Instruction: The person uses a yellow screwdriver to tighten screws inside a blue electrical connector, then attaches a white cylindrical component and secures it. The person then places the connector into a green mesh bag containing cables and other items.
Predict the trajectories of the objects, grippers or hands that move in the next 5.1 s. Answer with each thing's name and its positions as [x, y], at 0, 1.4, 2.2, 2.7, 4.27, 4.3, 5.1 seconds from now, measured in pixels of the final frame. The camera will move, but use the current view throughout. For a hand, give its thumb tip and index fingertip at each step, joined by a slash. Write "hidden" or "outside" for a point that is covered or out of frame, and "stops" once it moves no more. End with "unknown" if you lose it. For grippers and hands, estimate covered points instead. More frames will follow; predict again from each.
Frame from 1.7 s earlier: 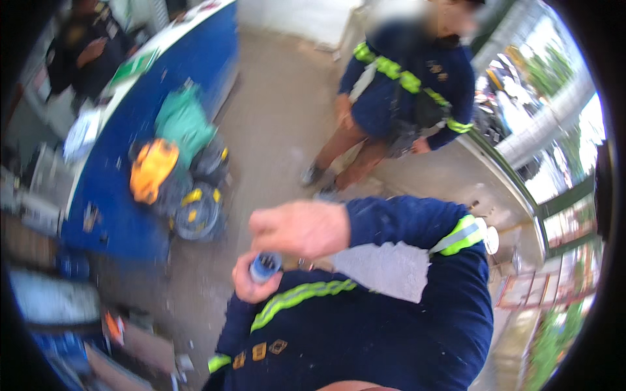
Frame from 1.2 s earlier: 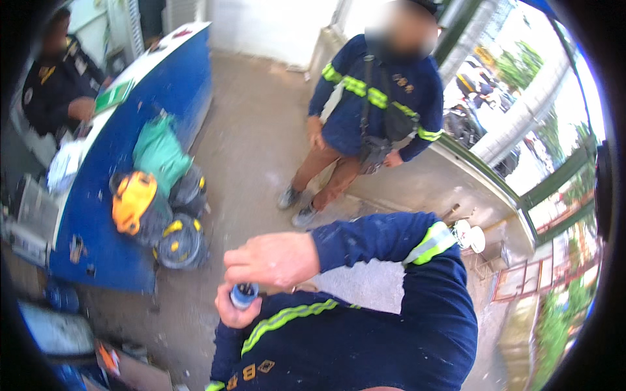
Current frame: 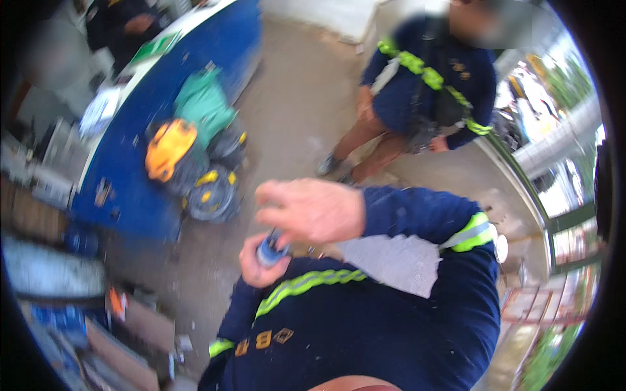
blue and white electrical connector: [271, 250] [271, 264] [274, 249] [273, 249] [287, 237] [288, 237] [265, 245]
yellow and black screwdriver: hidden [266, 263] [267, 252] [278, 234] [274, 243] [273, 246] hidden
left hand: [288, 257]/[268, 236] [288, 265]/[252, 247] [287, 262]/[259, 242] [286, 252]/[261, 233] [287, 253]/[262, 235] [286, 253]/[262, 235] [287, 247]/[267, 227]
right hand: [290, 240]/[269, 219] [306, 275]/[283, 265] [292, 266]/[249, 249] [287, 255]/[244, 230] [292, 242]/[258, 229] [288, 246]/[254, 233] [289, 232]/[272, 217]

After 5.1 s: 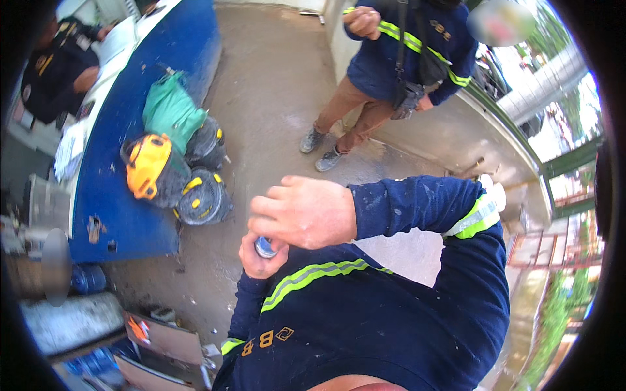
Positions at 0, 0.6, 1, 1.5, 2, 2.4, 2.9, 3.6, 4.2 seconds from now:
blue and white electrical connector: [265, 246] [316, 168] [369, 143] [353, 136] [379, 115] [398, 87] [400, 79] [388, 63] [388, 63]
yellow and black screwdriver: hidden hidden hidden hidden [423, 122] [431, 195] [410, 187] [380, 151] [276, 55]
left hand: [287, 245]/[263, 229] [322, 178]/[310, 141] [366, 157]/[368, 132] [348, 155]/[356, 137] [372, 136]/[377, 113] [395, 105]/[397, 83] [399, 94]/[400, 77] [287, 114]/[280, 106] [186, 124]/[183, 126]
right hand: [286, 238]/[265, 227] [354, 151]/[355, 137] [401, 147]/[406, 137] [375, 132]/[383, 123] [423, 123]/[429, 124] [441, 202]/[434, 203] [420, 191]/[415, 191] [387, 141]/[382, 147] [267, 57]/[269, 60]

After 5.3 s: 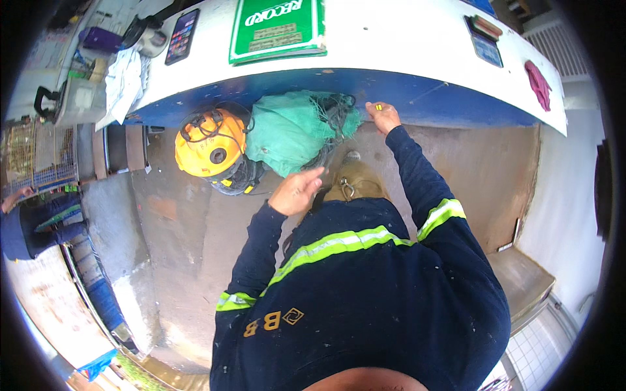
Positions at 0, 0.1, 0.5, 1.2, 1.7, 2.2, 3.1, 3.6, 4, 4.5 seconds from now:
yellow and black screwdriver: [379, 107] [367, 99] [359, 108] [341, 126] hidden hidden hidden hidden hidden hidden
green woven sack of cables: [296, 129] [296, 129] [296, 132] [288, 131] [281, 131] [281, 136] [285, 133] [285, 132] [285, 133] [289, 137]
black cable with white end: [331, 147] [331, 147] [332, 149] [334, 152] [303, 113] [308, 130] [350, 166] [316, 157] [291, 151] [265, 146]
second blue and white electrical connector: hidden hidden hidden hidden hidden hidden [340, 139] [340, 96] [328, 120] [340, 107]
left hand: [320, 179]/[323, 167] [322, 188]/[325, 174] [319, 128]/[308, 136] [244, 127]/[253, 127] [243, 125]/[253, 130] [251, 142]/[260, 146] [277, 145]/[279, 147] [262, 123]/[268, 134] [263, 129]/[268, 138] [249, 155]/[259, 148]
right hand: [366, 103]/[369, 111] [351, 98]/[359, 102] [346, 116]/[345, 113] [344, 136]/[333, 137] [292, 111]/[289, 117] [293, 127]/[288, 127] [346, 129]/[327, 126] [339, 115]/[337, 108] [333, 125]/[320, 110] [333, 97]/[334, 92]

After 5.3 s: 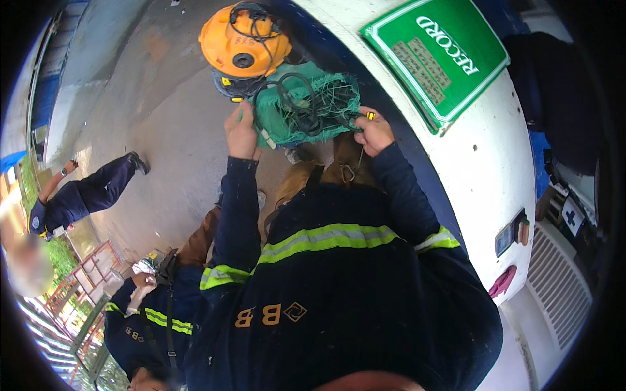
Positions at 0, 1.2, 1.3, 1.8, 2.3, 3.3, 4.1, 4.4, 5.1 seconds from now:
yellow and black screwdriver: [370, 116] [368, 91] [372, 91] [385, 101] [383, 113] [328, 145] [325, 139] [321, 145] [317, 145]
green woven sack of cables: [304, 105] [286, 113] [290, 112] [289, 112] [296, 113] [275, 119] [291, 102] [285, 104] [283, 104]
black cable with white end: [296, 101] [296, 101] [296, 101] [296, 101] [314, 87] [302, 103] [309, 91] [305, 92] [300, 96]
left hand: [244, 102]/[259, 102] [228, 134]/[242, 126] [231, 133]/[246, 125] [223, 127]/[237, 121] [268, 148]/[262, 134] [221, 135]/[222, 126] [261, 78]/[262, 50] [257, 93]/[254, 62] [261, 96]/[260, 89]
right hand: [356, 122]/[354, 110] [348, 84]/[346, 85] [355, 84]/[351, 85] [367, 93]/[364, 86] [370, 104]/[367, 98] [320, 140]/[314, 133] [310, 138]/[311, 128] [308, 144]/[308, 133] [305, 142]/[304, 134]

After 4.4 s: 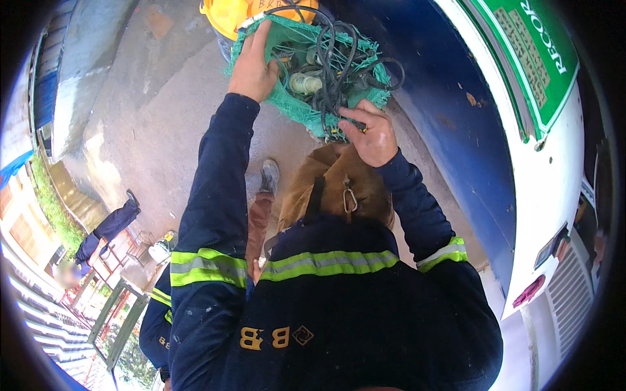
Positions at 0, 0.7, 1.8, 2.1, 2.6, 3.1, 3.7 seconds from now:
green woven sack of cables: [311, 73] [307, 74] [312, 75] [321, 74] [329, 74] [331, 78] [333, 83]
black cable with white end: [335, 59] [327, 58] [331, 62] [348, 64] [362, 73] [370, 76] [351, 73]
left hand: [272, 61]/[266, 22] [277, 65]/[276, 57] [255, 57]/[247, 51] [254, 61]/[249, 49] [259, 68]/[250, 57] [257, 75]/[239, 76] [278, 120]/[265, 115]

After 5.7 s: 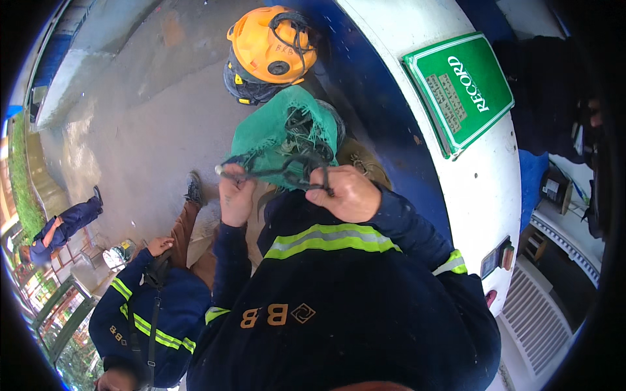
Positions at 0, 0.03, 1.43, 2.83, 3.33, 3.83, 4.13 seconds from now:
green woven sack of cables: [286, 137] [285, 138] [296, 132] [308, 140] stops
black cable with white end: [296, 172] [295, 175] [314, 183] [329, 200] [365, 185] [388, 169] [380, 168]
left hand: [253, 178]/[241, 179] [253, 180]/[243, 179] [264, 111]/[261, 99] [283, 98]/[286, 90] [281, 101]/[283, 94] [286, 110]/[290, 99] [303, 154]/[305, 137]
right hand: [310, 196]/[319, 191] [308, 197]/[318, 190] [321, 198]/[330, 192] [338, 210]/[347, 203] [351, 204]/[355, 199] [364, 192]/[365, 190] [368, 187]/[360, 194]

